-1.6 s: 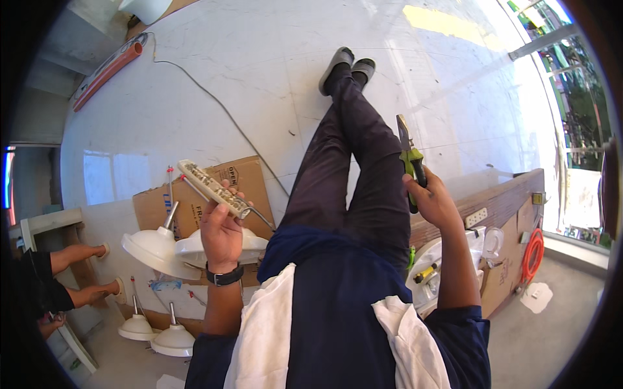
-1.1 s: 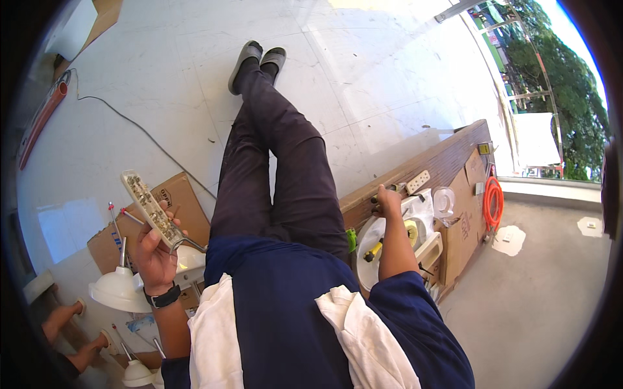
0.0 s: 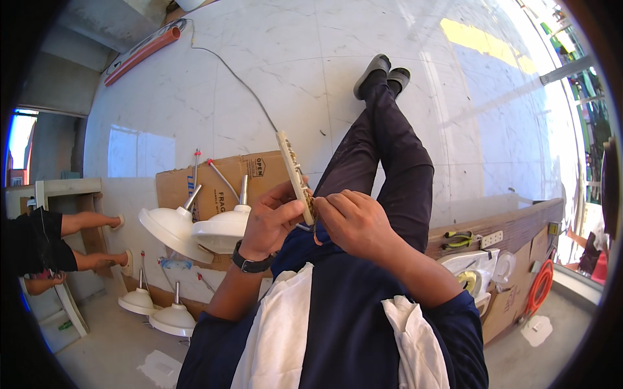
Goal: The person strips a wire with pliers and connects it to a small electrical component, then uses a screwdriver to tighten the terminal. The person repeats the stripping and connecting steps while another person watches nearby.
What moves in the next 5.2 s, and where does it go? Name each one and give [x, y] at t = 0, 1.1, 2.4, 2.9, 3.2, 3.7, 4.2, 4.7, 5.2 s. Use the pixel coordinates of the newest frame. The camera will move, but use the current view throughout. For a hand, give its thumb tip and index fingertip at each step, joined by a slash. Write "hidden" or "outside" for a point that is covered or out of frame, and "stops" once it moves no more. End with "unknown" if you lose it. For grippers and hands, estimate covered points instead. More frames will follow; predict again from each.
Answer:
open power strip with brass terminals: [295, 177] [298, 176] [293, 171] [295, 171] [294, 171] [295, 172] [292, 172] [279, 168] [281, 173]
grey cable with stripped ends: [311, 228] [308, 222] [307, 219] [306, 220] [305, 221] [301, 220] [298, 219] [294, 214] [292, 223]
left hand: [295, 203]/[304, 178] [287, 194]/[304, 181] [285, 192]/[300, 175] [283, 193]/[302, 176] [281, 191]/[299, 174] [282, 194]/[303, 178] [278, 192]/[297, 176] [269, 190]/[281, 169] [271, 199]/[286, 175]
right hand: [324, 217]/[317, 198] [321, 190]/[319, 192] [312, 205]/[312, 195] [317, 179]/[318, 190] [312, 196]/[315, 188] [318, 175]/[316, 188] [306, 206]/[305, 196] [301, 194]/[302, 186] [297, 179]/[294, 186]

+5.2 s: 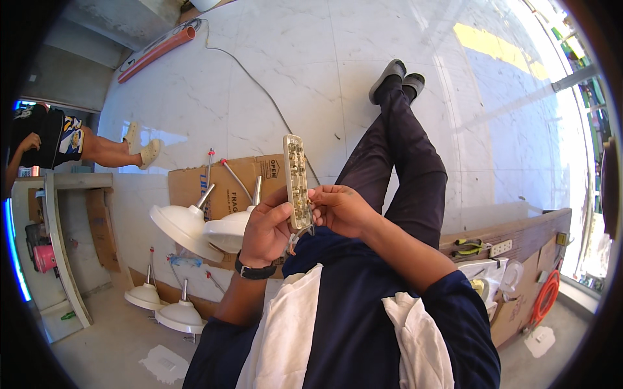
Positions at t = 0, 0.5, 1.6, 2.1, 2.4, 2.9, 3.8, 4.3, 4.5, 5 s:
open power strip with brass terminals: [297, 182] [291, 180] [299, 182] [302, 184] [302, 181] [304, 182] [304, 181] [305, 184] [309, 184] [299, 179]
grey cable with stripped ends: [306, 230] [307, 226] [308, 230] [308, 233] [307, 230] [310, 231] [309, 231] [311, 232] [317, 220] [320, 213]
left hand: [286, 207]/[301, 183] [284, 203]/[295, 180] [285, 204]/[296, 182] [287, 208]/[300, 185] [287, 204]/[300, 183] [288, 207]/[301, 184] [287, 204]/[302, 181] [293, 214]/[311, 184] [310, 223]/[315, 192] [316, 209]/[310, 185]
right hand: [312, 187]/[309, 194] [314, 189]/[308, 189] [318, 202]/[317, 195] [317, 195]/[316, 204] [312, 222]/[310, 211] [335, 176]/[322, 187] [323, 207]/[322, 198] [327, 199]/[323, 201] [328, 211]/[327, 208] [330, 220]/[325, 202]

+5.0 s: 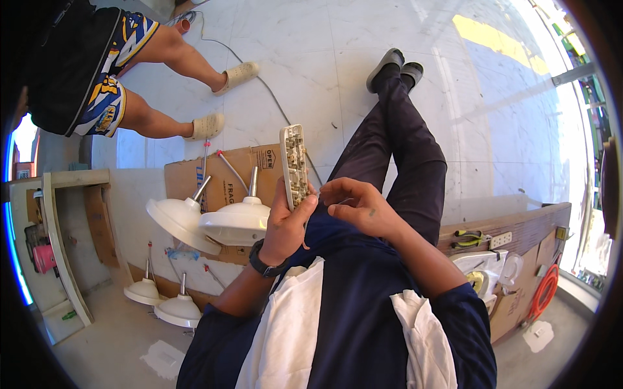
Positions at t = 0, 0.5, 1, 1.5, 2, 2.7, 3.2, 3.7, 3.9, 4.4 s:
open power strip with brass terminals: [294, 167] [280, 157] [282, 158] [300, 145] [337, 161] [340, 160] [332, 164] [339, 157] [329, 153] [333, 143]
grey cable with stripped ends: [315, 202] [311, 187] [342, 172] [335, 200] [350, 192] [349, 209] [358, 210] [357, 199] [346, 203] [360, 189]
left hand: [312, 198]/[305, 173] [283, 186]/[289, 160] [294, 172]/[300, 158] [335, 184]/[325, 163] [359, 192]/[349, 177] [351, 210]/[353, 183] [353, 213]/[349, 189] [360, 196]/[353, 179] [359, 190]/[353, 173] [368, 175]/[362, 164]
right hand: [326, 210]/[321, 191] [310, 196]/[314, 192] [339, 181]/[338, 177] [332, 211]/[334, 198] [358, 189]/[351, 184] [377, 217]/[372, 205] [380, 220]/[377, 209] [405, 176]/[400, 186] [477, 181]/[472, 191] [466, 232]/[466, 237]

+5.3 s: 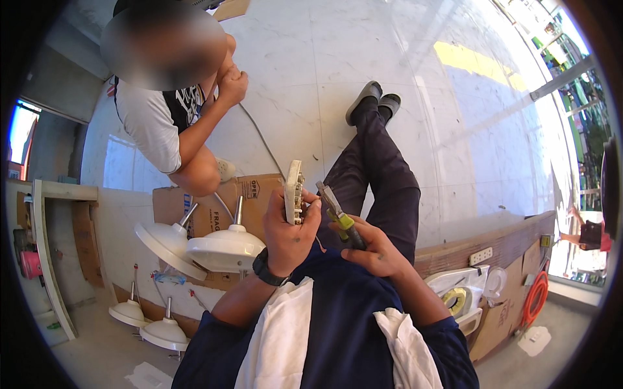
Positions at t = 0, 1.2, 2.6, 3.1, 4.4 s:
open power strip with brass terminals: [294, 193] [293, 188] [282, 180] [301, 201] [301, 194]
right hand: [345, 256]/[332, 227] [332, 239]/[340, 237] [330, 238]/[334, 236] [340, 246]/[351, 251] [339, 245]/[344, 242]

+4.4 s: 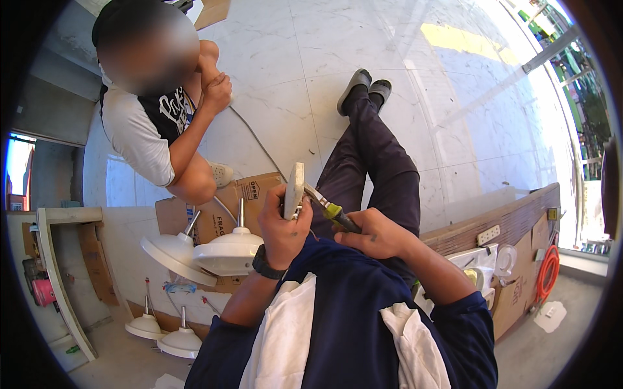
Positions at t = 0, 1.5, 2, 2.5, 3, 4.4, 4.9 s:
open power strip with brass terminals: [294, 192] [264, 181] [270, 177] [264, 177] [292, 195] [270, 176] [270, 178]
grey cable with stripped ends: [311, 230] [292, 233] [292, 229] [292, 232] [306, 232] [300, 228] [301, 228]
right hand: [338, 239]/[343, 235] [329, 239]/[328, 236] [326, 235]/[329, 224] [327, 235]/[331, 228] [335, 239]/[356, 239] [334, 234]/[345, 230] [334, 234]/[344, 234]

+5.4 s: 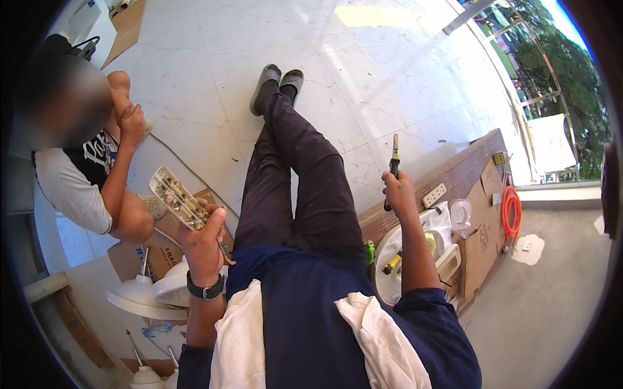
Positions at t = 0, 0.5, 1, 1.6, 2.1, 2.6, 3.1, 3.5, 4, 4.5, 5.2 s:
green and black pliers: [393, 167] [398, 212] [398, 215] [398, 215] [398, 215] [398, 215] [398, 215] [398, 215] [398, 215] [398, 215] [395, 211]
open power strip with brass terminals: [180, 198] [199, 193] [210, 201] [213, 211] [203, 204] [216, 211] [204, 207] [210, 211] [214, 210] [201, 208] [192, 189]
grey cable with stripped ends: [222, 247] [235, 247] [235, 249] [240, 239] [238, 235] [241, 234] [238, 239] [242, 235] [243, 242] [235, 229] [229, 244]
left hand: [220, 212]/[205, 200] [238, 215]/[226, 202] [245, 234]/[236, 221] [241, 238]/[231, 224] [235, 236]/[227, 224] [239, 240]/[229, 223] [237, 241]/[227, 223] [240, 240]/[228, 225] [242, 243]/[234, 228] [231, 232]/[223, 219] [228, 207]/[217, 193]
right hand: [384, 174]/[386, 184] [395, 204]/[403, 209] [260, 240]/[244, 223] [242, 219]/[259, 240] [251, 238]/[243, 223] [246, 217]/[257, 236] [249, 244]/[246, 234] [258, 212]/[263, 220] [254, 244]/[253, 236] [319, 158]/[319, 171] [396, 203]/[399, 207]

